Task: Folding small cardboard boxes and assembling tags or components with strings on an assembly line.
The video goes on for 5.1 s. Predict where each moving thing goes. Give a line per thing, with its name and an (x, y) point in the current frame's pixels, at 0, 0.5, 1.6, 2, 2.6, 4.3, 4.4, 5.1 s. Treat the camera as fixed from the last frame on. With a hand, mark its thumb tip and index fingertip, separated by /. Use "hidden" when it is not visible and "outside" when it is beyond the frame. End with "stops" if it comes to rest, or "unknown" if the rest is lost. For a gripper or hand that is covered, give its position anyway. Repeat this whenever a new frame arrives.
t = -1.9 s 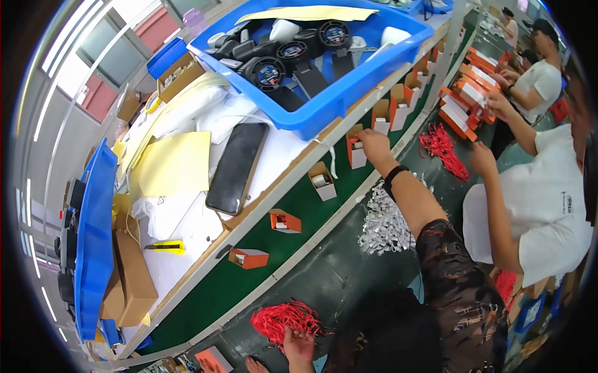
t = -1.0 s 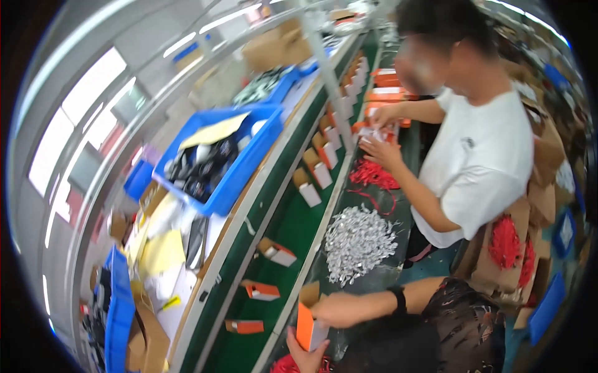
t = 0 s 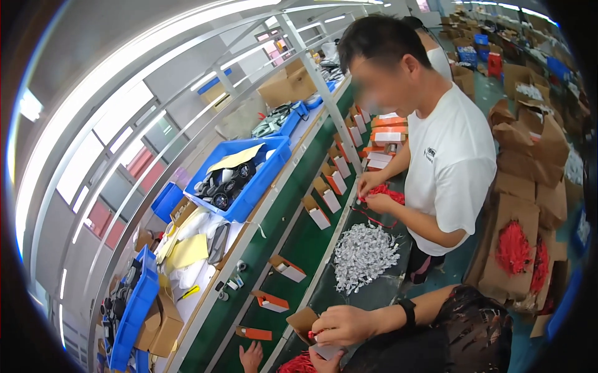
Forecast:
orange and white small box: (316, 339) (315, 342) (325, 355) (330, 356) (333, 351) outside stops
left hand: (290, 354)/(286, 344) (338, 351)/(316, 347) (320, 351)/(290, 343) (321, 346)/(285, 344) (323, 346)/(292, 333) outside outside outside
right hand: (325, 346)/(320, 338) (323, 347)/(310, 334) (309, 346)/(300, 339) (310, 344)/(297, 330) (309, 331)/(301, 330) (432, 300)/(433, 301) (433, 300)/(434, 301) (400, 308)/(402, 307)

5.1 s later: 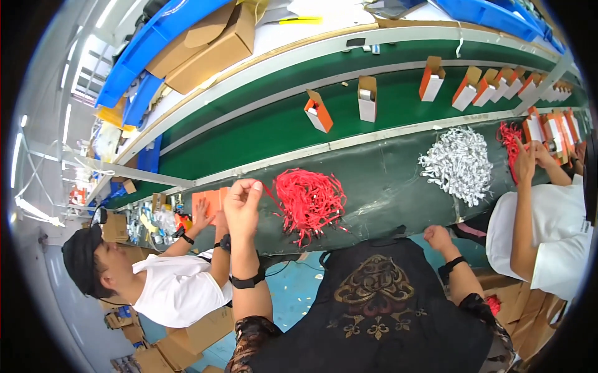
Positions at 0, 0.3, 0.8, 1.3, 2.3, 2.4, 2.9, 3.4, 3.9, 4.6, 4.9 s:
red lanyard: (265, 190) (268, 181) (361, 178) (400, 218) (368, 227) (368, 223) (377, 199) (382, 207) (394, 200) (376, 219) (386, 194)
small coiled white cable: hidden hidden hidden hidden (434, 188) (436, 190) (384, 201) (385, 215) (395, 189) (380, 233) (388, 187)
left hand: (256, 184)/(257, 184) (260, 186)/(263, 179) (310, 174)/(314, 176) (371, 220)/(381, 227) (349, 222)/(344, 226) (356, 214)/(351, 219) (380, 203)/(372, 209) (377, 196)/(377, 197) (390, 208)/(387, 202) (377, 217)/(379, 208) (383, 209)/(383, 208)
right hand: (426, 235)/(427, 236) (380, 212)/(379, 197) (407, 192)/(394, 208) (437, 183)/(424, 199) (435, 193)/(435, 195) (439, 191)/(437, 189) (390, 204)/(387, 194) (390, 214)/(393, 207) (400, 192)/(402, 190) (385, 229)/(383, 228) (390, 196)/(393, 188)

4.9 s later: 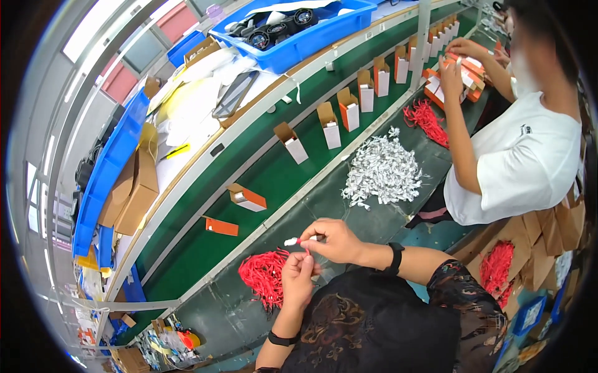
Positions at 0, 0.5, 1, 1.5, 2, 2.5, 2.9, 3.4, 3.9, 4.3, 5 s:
orange and white small box: (349, 111) (349, 111) (349, 111) (349, 111) (328, 116) (334, 156) (272, 252) (253, 305) (261, 317) (281, 309) (285, 297)
red lanyard: (305, 246) (302, 244) (300, 230) (338, 146) (328, 175) (314, 212) (300, 247) hidden hidden hidden hidden
small coiled white cable: (301, 241) (296, 247) (293, 230) (334, 145) (326, 175) (316, 212) (306, 248) hidden hidden hidden hidden
left hand: (311, 257)/(312, 257) (298, 248)/(301, 249) (281, 240)/(302, 232) (292, 243)/(301, 240) (275, 280)/(281, 277) (295, 263)/(292, 260) (323, 267)/(288, 237) (310, 283)/(262, 263) (305, 284)/(273, 257) (311, 279)/(288, 250) (326, 297)/(287, 267)
right hand: (306, 246)/(305, 239) (310, 252)/(308, 250) (307, 248)/(303, 236) (341, 149)/(343, 149) (346, 129)/(345, 125) (363, 159)/(358, 152) (314, 263)/(302, 247) (304, 279)/(293, 257) (302, 279)/(299, 270) (308, 261)/(295, 252) (304, 276)/(284, 263)

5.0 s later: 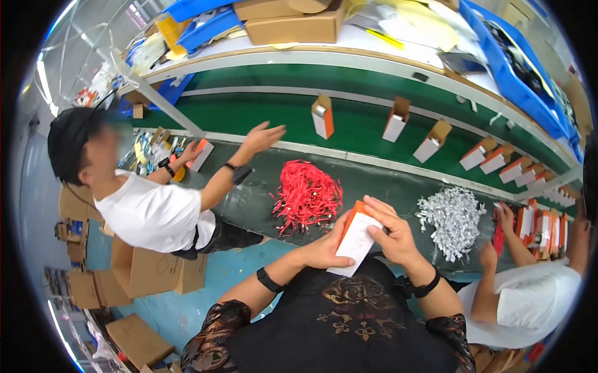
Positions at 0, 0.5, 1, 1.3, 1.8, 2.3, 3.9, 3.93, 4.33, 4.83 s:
orange and white small box: (355, 239) (290, 191) (250, 176) (250, 180) (250, 180) (250, 180) (250, 180) (250, 180) (250, 180) hidden
red lanyard: hidden hidden hidden hidden (289, 143) (346, 168) (346, 225) (345, 226) (372, 212) (385, 219)
small coiled white cable: hidden hidden hidden hidden hidden hidden (413, 224) (411, 224) (382, 209) (384, 211)
left hand: (353, 262)/(350, 210) (295, 201)/(279, 189) (259, 190)/(248, 178) (292, 190)/(287, 184) (279, 144)/(281, 147) (340, 160)/(346, 159) (346, 218)/(346, 226) (346, 218)/(346, 225) (369, 214)/(368, 222) (374, 221)/(375, 229)
right hand: (368, 232)/(364, 207) (396, 237)/(398, 232) (400, 258)/(404, 249) (397, 256)/(400, 248) (391, 243)/(393, 235) (330, 206)/(347, 157) (410, 227)/(416, 227) (409, 228)/(415, 227) (384, 216)/(382, 212) (393, 214)/(385, 209)

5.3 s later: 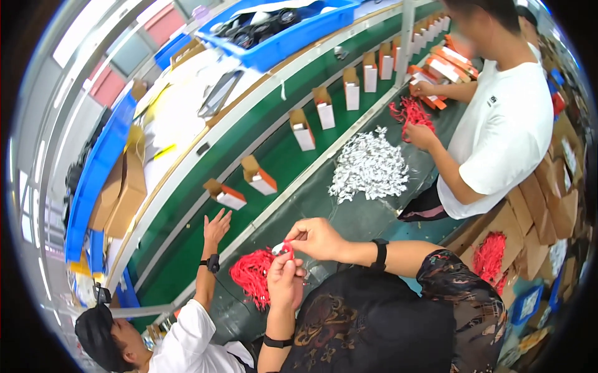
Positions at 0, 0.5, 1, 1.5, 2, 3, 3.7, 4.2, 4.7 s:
orange and white small box: (351, 90) (351, 90) (351, 90) (351, 90) (341, 90) (303, 224) (257, 276) (263, 278) (274, 287)
red lanyard: (289, 249) (284, 248) (286, 230) (298, 233) (347, 83) hidden hidden hidden hidden
small coiled white cable: (279, 248) (279, 248) (278, 233) hidden hidden hidden hidden hidden hidden
left hand: (292, 261)/(293, 257) (285, 254)/(286, 249) (282, 239)/(285, 236) (297, 238)/(292, 232) (285, 258)/(284, 256) (321, 240)/(287, 218) (306, 264)/(256, 251) (309, 263)/(261, 250) (305, 270)/(269, 246)
right hand: (290, 248)/(288, 242) (295, 245)/(294, 241) (292, 225)/(290, 224) (304, 234)/(294, 228) (348, 83)/(351, 83) (337, 214)/(331, 201) (292, 274)/(286, 246) (302, 266)/(285, 246) (293, 263)/(279, 246)

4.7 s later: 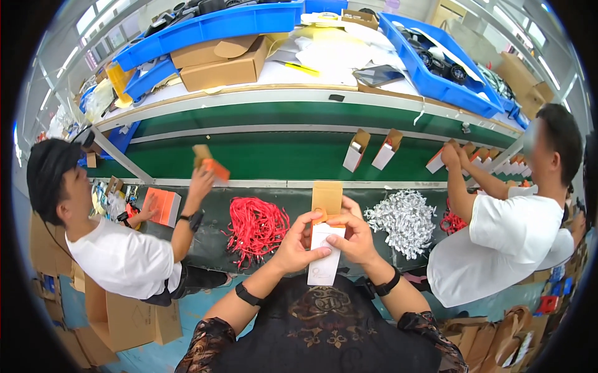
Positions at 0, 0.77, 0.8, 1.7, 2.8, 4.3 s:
orange and white small box: (325, 246) (335, 245) (335, 245) (330, 241) (200, 220) (202, 225)
bunch of red lanyards: (257, 228) (257, 228) (257, 228) (257, 228) (257, 228) (313, 230)
left hand: (328, 252)/(318, 211) (338, 249)/(333, 211) (338, 249)/(333, 211) (338, 245)/(328, 204) (208, 230)/(189, 222) (326, 212)/(333, 195)
right hand: (327, 239)/(330, 218) (347, 228)/(337, 209) (348, 227)/(338, 208) (340, 217)/(337, 205) (368, 276)/(371, 270) (383, 324)/(386, 319)

